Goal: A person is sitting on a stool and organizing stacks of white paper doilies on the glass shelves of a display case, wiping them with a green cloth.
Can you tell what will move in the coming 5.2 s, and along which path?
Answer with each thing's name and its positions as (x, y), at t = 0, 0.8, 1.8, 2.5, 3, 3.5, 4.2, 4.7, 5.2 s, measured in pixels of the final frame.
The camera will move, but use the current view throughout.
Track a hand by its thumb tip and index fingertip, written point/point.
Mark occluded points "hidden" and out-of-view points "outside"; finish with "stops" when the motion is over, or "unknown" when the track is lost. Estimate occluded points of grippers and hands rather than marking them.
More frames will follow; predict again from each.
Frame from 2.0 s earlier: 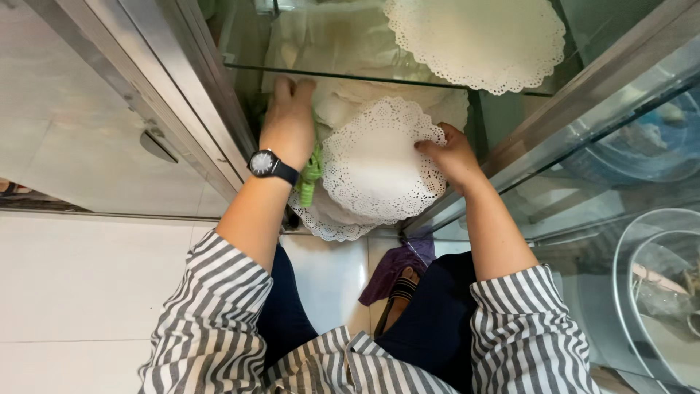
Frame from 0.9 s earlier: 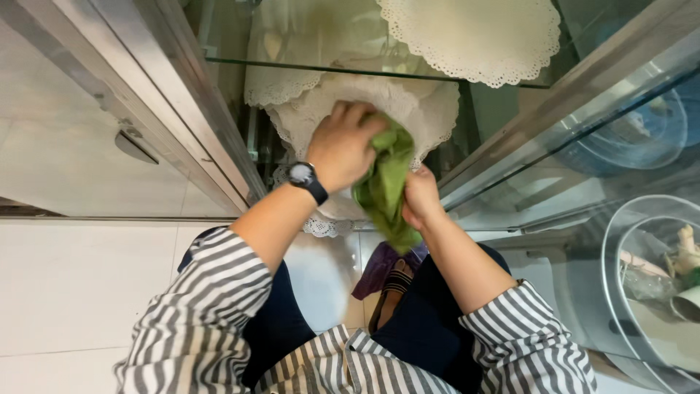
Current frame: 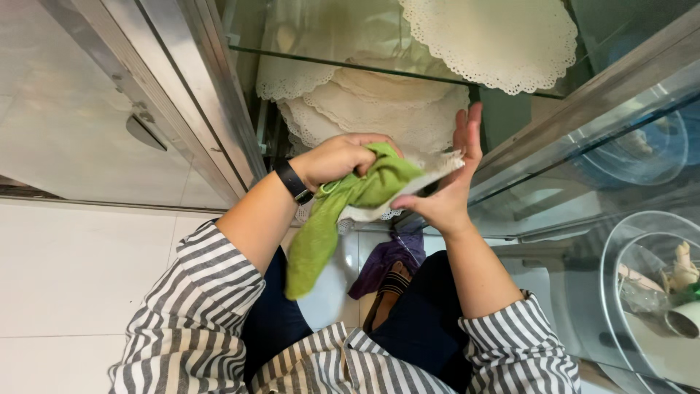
green cloth: (350, 197) (366, 175) (357, 167) (352, 164) (347, 164) (324, 176) (339, 175) (339, 175) (400, 143)
white paper doily: (410, 188) (388, 124) (374, 128) (369, 130) (369, 128) (375, 135) (487, 3) (489, 23) (489, 23)
left hand: (361, 168)/(400, 153) (376, 145)/(399, 121) (361, 140)/(377, 123) (347, 135)/(359, 121) (343, 140)/(361, 130) (326, 153)/(333, 153) (325, 157)/(358, 153) (342, 157)/(365, 139) (395, 213)/(394, 99)
right hand: (388, 202)/(479, 114) (406, 131)/(420, 118) (406, 160)/(420, 145) (402, 161)/(417, 136) (404, 161)/(419, 137) (431, 158)/(424, 137) outside (397, 124)/(394, 104) (401, 151)/(420, 119)

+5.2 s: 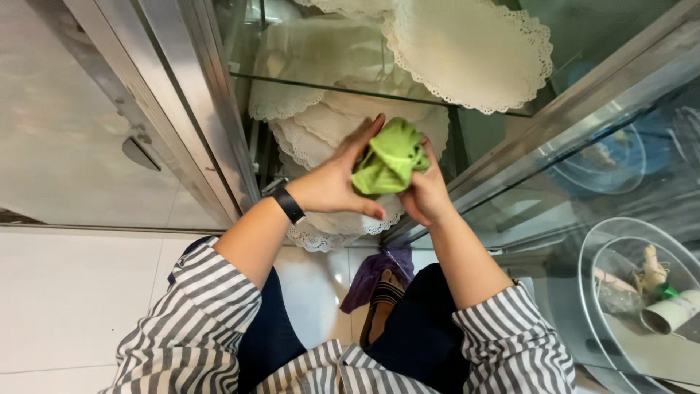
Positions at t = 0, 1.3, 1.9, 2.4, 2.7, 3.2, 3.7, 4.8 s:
green cloth: (390, 156) (380, 165) (361, 166) (375, 166) (386, 179) (374, 159) (404, 214) (384, 166)
white paper doily: hidden hidden hidden hidden hidden hidden (368, 126) (352, 150)
left hand: (390, 221)/(384, 116) (383, 162)/(369, 128) (364, 135)/(364, 115) (343, 125)/(337, 95) (396, 190)/(382, 128) (391, 189)/(368, 116) (410, 228)/(430, 201) (373, 182)/(392, 165)
right hand: (392, 164)/(408, 135) (398, 159)/(385, 153) (394, 163)/(399, 151) (421, 140)/(399, 133) (427, 136)/(406, 131) (399, 148)/(398, 134) (337, 101)/(341, 110) (397, 142)/(395, 132)

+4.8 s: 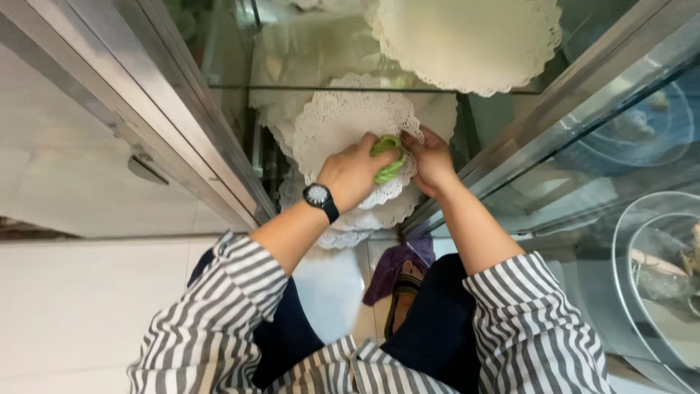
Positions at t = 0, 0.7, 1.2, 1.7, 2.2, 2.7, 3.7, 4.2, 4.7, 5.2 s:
green cloth: (387, 159) (351, 132) (374, 148) (297, 71) (286, 87) (286, 87) (333, 110) (345, 121) (318, 113) (314, 110)
white paper doily: (355, 144) (357, 145) (357, 144) (360, 167) (354, 127) (353, 142) (362, 144) (350, 147) (353, 155) outside
left hand: (377, 177)/(395, 158) (343, 150)/(365, 126) (370, 157)/(388, 147) (303, 99)/(288, 68) (302, 104)/(277, 67) (300, 100)/(281, 71) (335, 133)/(342, 95) (335, 147)/(353, 117) (316, 134)/(320, 96) (315, 127)/(317, 92)
right hand: (401, 131)/(398, 121) (403, 131)/(399, 123) (402, 129)/(398, 123) (423, 217)/(420, 211) (420, 147)/(406, 162) (430, 128)/(424, 122) (395, 152)/(405, 120) (386, 163)/(394, 127) (396, 163)/(389, 145) outside

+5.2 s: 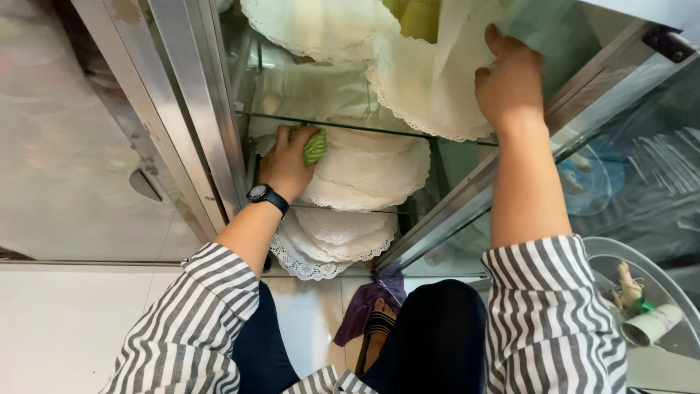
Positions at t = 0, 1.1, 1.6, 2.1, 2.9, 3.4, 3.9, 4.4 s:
green cloth: (313, 146) (322, 153) (332, 157) (384, 245) (381, 236) (374, 188) (357, 184) (314, 146)
white paper doily: (465, 60) (436, 78) (443, 94) stops
large white paper doily: hidden hidden hidden (308, 107) (322, 121) (344, 158) (340, 167) (342, 177)
left hand: (311, 160)/(317, 131) (321, 172)/(327, 140) (329, 180)/(342, 146) (370, 255)/(386, 242) (364, 241)/(396, 233) (369, 208)/(388, 181) (358, 201)/(372, 175) (310, 154)/(313, 126)
right hand: (490, 65)/(493, 25) (402, 94)/(421, 80) (411, 122)/(428, 83) (302, 119)/(309, 106) (334, 129)/(332, 127) (382, 202)/(389, 192) (382, 178)/(405, 150) (380, 195)/(396, 158)

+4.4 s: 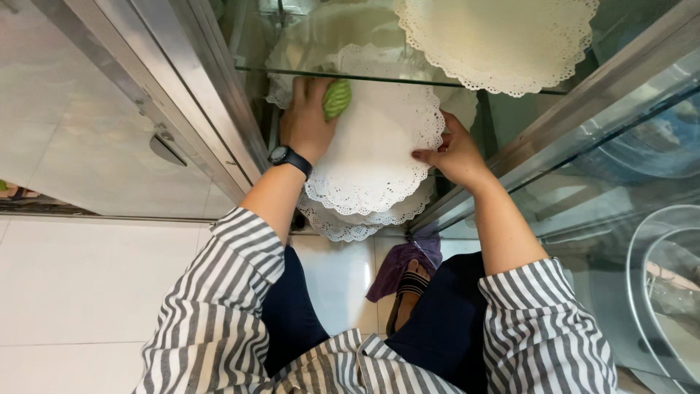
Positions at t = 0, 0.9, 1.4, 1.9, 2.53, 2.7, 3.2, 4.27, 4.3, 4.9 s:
green cloth: (336, 98) (365, 111) (349, 102) (416, 164) (403, 228) (399, 219) (396, 214) (399, 205) stops
large white paper doily: (370, 134) (364, 132) (365, 132) (367, 110) (373, 103) (364, 106) (343, 100) outside outside outside
left hand: (332, 109)/(334, 75) (355, 134)/(376, 100) (345, 125)/(356, 87) (396, 176)/(426, 162) (388, 233)/(417, 223) (383, 222)/(411, 212) (394, 217)/(409, 195) (391, 222)/(413, 197) stops
right hand: (412, 153)/(432, 109) (410, 151)/(428, 110) (421, 148)/(438, 104) (429, 126)/(452, 96) (451, 104)/(457, 103) (443, 110)/(447, 101) (389, 172)/(391, 174) outside outside outside

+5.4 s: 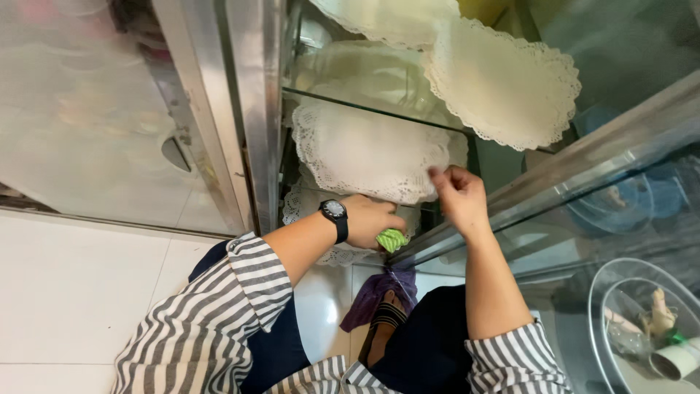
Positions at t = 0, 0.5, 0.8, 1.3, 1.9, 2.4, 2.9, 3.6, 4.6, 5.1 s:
green cloth: (392, 239) (424, 221) (401, 177) (373, 146) (357, 136) (398, 182) (389, 169) (379, 157) (344, 117) (352, 130)
white lace-edged paper doily: (370, 148) (372, 150) (369, 152) (373, 168) (376, 163) (374, 162) (377, 167) (377, 170) (409, 202) outside
left hand: (383, 246)/(405, 233) (428, 238)/(438, 207) (395, 193)/(412, 168) (361, 165)/(380, 134) (350, 152)/(361, 125) (387, 199)/(409, 175) (383, 186)/(402, 162) (374, 174)/(390, 150) (365, 168)/(355, 126) (343, 153)/(357, 118)
right hand: (433, 169)/(438, 190) (434, 177)/(447, 153) (412, 185)/(420, 154) (412, 184)/(424, 155) (415, 186)/(429, 154) (418, 188)/(429, 148) (409, 196)/(422, 154) (410, 196)/(422, 156) (494, 185)/(481, 174) outside

